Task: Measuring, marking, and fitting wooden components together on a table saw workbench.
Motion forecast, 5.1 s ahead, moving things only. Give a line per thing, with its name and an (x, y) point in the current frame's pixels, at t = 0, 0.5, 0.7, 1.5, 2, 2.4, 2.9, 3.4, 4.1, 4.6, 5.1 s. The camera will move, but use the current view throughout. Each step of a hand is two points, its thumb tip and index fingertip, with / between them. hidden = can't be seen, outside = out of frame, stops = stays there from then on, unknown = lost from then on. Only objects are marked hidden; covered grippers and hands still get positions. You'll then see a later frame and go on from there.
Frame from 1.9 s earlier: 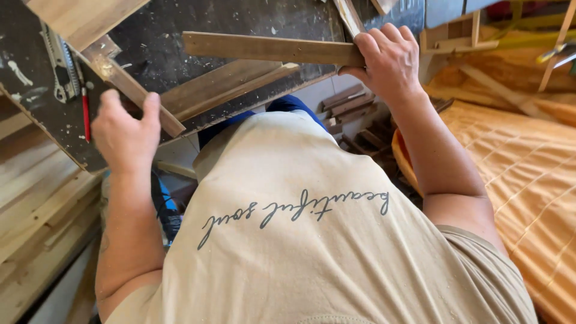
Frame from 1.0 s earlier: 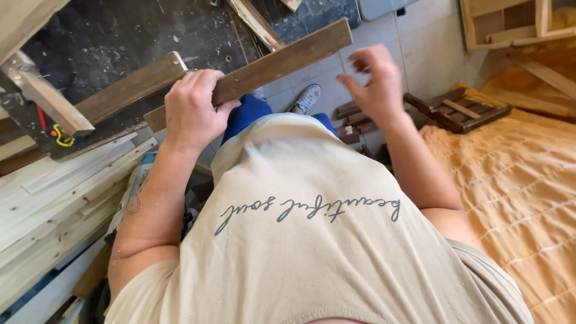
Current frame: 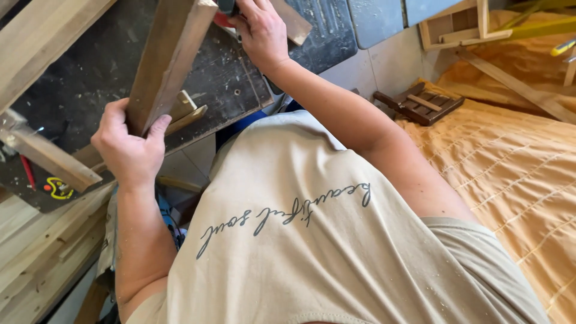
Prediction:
L-shaped brown wooden piece: (167, 63) (234, 37) (298, 44) (329, 59) (320, 62) (329, 71) (313, 81) (309, 81) (275, 91) (259, 86) (212, 95)
red miter gauge with metal fence: (225, 13) (403, 68) (435, 68) (425, 69) (426, 47) (421, 43) (411, 17) (404, 9) outside stops
left hand: (168, 117)/(134, 107) (235, 90)/(207, 77) (290, 88)/(272, 70) (320, 101)/(309, 83) (308, 108)/(293, 93) (314, 107)/(300, 94) (301, 120)/(284, 111) (297, 117)/(280, 106) (266, 119)/(251, 115) (236, 105)/(237, 99) (192, 115)/(193, 109)
right hand: (236, 16)/outside (403, 82)/(407, 77) (433, 85)/(433, 81) (416, 84)/(421, 78) (416, 61)/(420, 56) (415, 54)/(422, 44) (410, 28)/(419, 13) (411, 36)/(394, 28) (385, 48)/(376, 61) (298, 104)/(278, 84) (215, 108)/(206, 100)

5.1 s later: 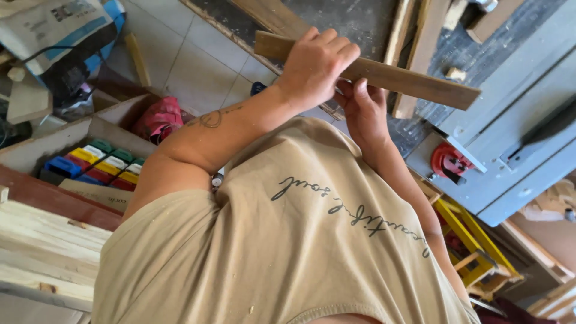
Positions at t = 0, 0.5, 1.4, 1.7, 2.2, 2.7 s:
L-shaped brown wooden piece: (367, 72) (393, 97) (453, 179) (434, 161) (364, 74) (329, 40)
left hand: (334, 60)/(346, 60) (365, 100)/(378, 84) (419, 178)/(432, 169) (398, 153)/(408, 153) (328, 71)/(335, 67) (294, 35)/(308, 29)
right hand: (361, 80)/(352, 67) (401, 113)/(392, 102) (445, 187)/(436, 173) (428, 175)/(417, 152) (356, 77)/(345, 70) (333, 46)/(320, 40)

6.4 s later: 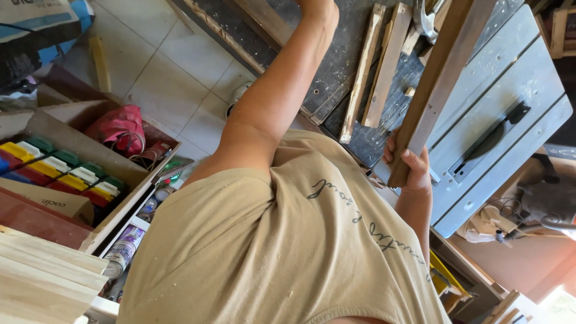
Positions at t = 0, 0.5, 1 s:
L-shaped brown wooden piece: (439, 81) (430, 86) (403, 86)
slatted wooden panel: hidden (294, 21) (280, 23)
right hand: (402, 152)/(394, 130) (399, 150)/(391, 132) (382, 127)/(373, 113)

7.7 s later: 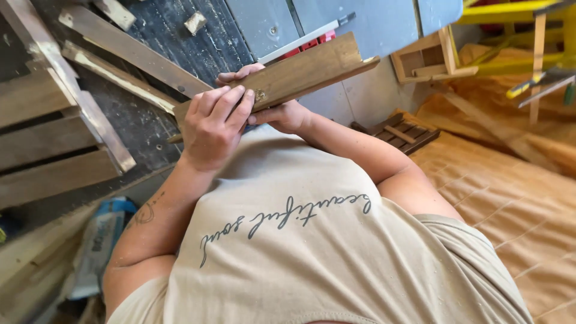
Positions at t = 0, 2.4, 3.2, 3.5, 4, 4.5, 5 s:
L-shaped brown wooden piece: (275, 88) (67, 166) stops
black and yellow tape measure: hidden hidden (29, 258) (58, 229) (52, 208) (46, 189) (41, 172)
right hand: (245, 122)/(240, 76) (20, 233)/(14, 232) (35, 238)/(34, 218) (56, 218)/(57, 204) (96, 187)/(101, 186) (124, 125)/(130, 127) (70, 186)/(47, 159)

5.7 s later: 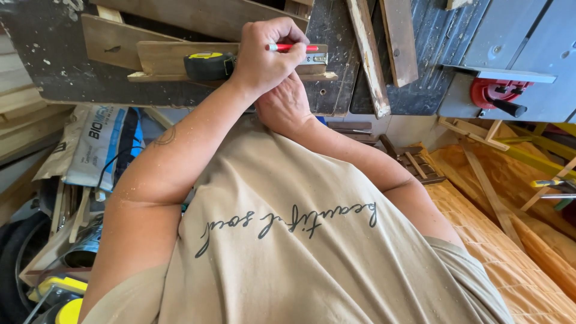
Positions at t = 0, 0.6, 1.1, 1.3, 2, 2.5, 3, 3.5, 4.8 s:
L-shaped brown wooden piece: (232, 61) (232, 61) (232, 61) (232, 61) (232, 61) (232, 61) (221, 69) (249, 66) (481, 71)
black and yellow tape measure: (209, 66) (209, 66) (209, 66) (209, 66) (209, 66) (229, 64) (52, 64) hidden hidden
red pencil: (292, 48) (295, 49) (295, 46) (292, 60) (297, 69) (202, 37) outside (82, 44) hidden
left hand: (303, 44)/(306, 48) (303, 47)/(307, 49) (303, 46)/(307, 48) (299, 59)/(303, 61) (303, 66)/(307, 67) (216, 73)/(219, 59) (59, 82)/(22, 69) (125, 79)/(88, 48) (481, 74)/(524, 58)
right hand: (255, 91)/(246, 59) (260, 89)/(247, 60) (259, 89)/(246, 58) (257, 84)/(247, 54) (255, 80)/(246, 49) (246, 91)/(242, 47) (268, 90)/(271, 83) (328, 80)/(325, 79) (509, 135)/(525, 135)

